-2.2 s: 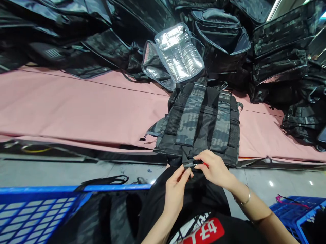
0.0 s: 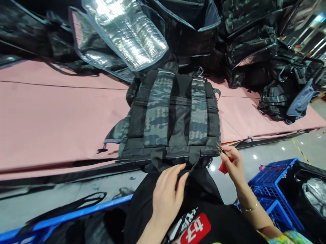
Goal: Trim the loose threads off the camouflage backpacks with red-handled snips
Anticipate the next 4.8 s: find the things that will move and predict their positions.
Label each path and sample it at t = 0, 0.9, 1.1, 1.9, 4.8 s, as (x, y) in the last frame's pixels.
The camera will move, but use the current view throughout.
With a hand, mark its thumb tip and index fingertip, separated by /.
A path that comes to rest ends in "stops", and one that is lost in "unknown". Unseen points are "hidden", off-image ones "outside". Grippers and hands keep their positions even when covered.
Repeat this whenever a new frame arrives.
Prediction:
camouflage backpack: (172, 119) (176, 116) (175, 116) (176, 117) (133, 115)
red-handled snips: (223, 153) (205, 166) (205, 166) (208, 168) (188, 173)
left hand: (186, 177)/(186, 168) (189, 171)/(188, 166) (189, 171)/(188, 167) (191, 174)/(189, 169) (102, 134)/(80, 121)
right hand: (221, 154)/(220, 150) (205, 170)/(202, 166) (204, 168)/(201, 166) (203, 170)/(202, 167) (186, 174)/(190, 180)

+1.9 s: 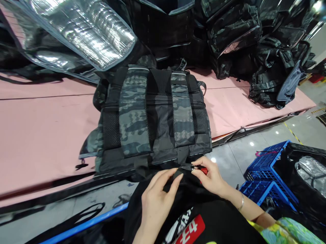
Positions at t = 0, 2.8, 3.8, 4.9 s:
camouflage backpack: (154, 119) (95, 125) (90, 126) (91, 129)
red-handled snips: (198, 168) (178, 176) (151, 151) (151, 152)
left hand: (179, 178)/(177, 172) (55, 154)/(17, 142) (143, 177)/(146, 172) (124, 181)/(131, 174)
right hand: (193, 172)/(191, 168) (175, 178)/(180, 183) (133, 166)/(140, 166) (131, 161)/(148, 162)

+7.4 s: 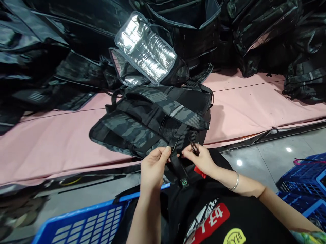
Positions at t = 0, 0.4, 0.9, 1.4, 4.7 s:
camouflage backpack: (155, 122) (155, 121) (157, 120) (159, 118) (153, 136)
red-handled snips: (195, 150) (196, 161) (205, 168) hidden (207, 159)
left hand: (172, 147)/(172, 154) (176, 145)/(176, 151) (177, 145)/(176, 150) (196, 162)/(195, 155) (164, 179)/(173, 183)
right hand: (182, 154)/(184, 155) (186, 168)/(192, 168) (197, 167)/(198, 166) unknown

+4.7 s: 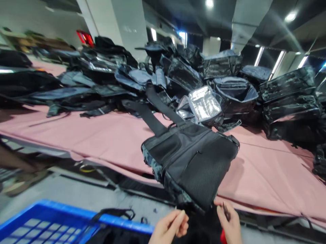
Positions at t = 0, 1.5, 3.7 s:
camouflage backpack: (191, 163) (194, 149) (196, 147)
red-handled snips: (226, 212) (221, 215) (218, 212)
left hand: (186, 211)/(187, 222) (197, 214)/(202, 199) (201, 213)/(198, 210)
right hand: (218, 206)/(215, 204) (211, 212)/(210, 219) (217, 214)/(215, 212)

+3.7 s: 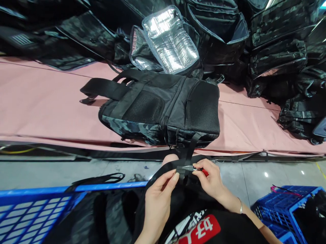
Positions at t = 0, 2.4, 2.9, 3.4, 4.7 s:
camouflage backpack: (163, 108) (125, 139) (128, 139) (129, 137) (129, 144)
red-handled snips: (196, 169) (207, 137) (206, 149) (201, 158) (206, 145)
right hand: (195, 172)/(194, 170) (203, 136)/(204, 132) (203, 150)/(203, 152) (202, 158)/(198, 158) (201, 146)/(203, 142)

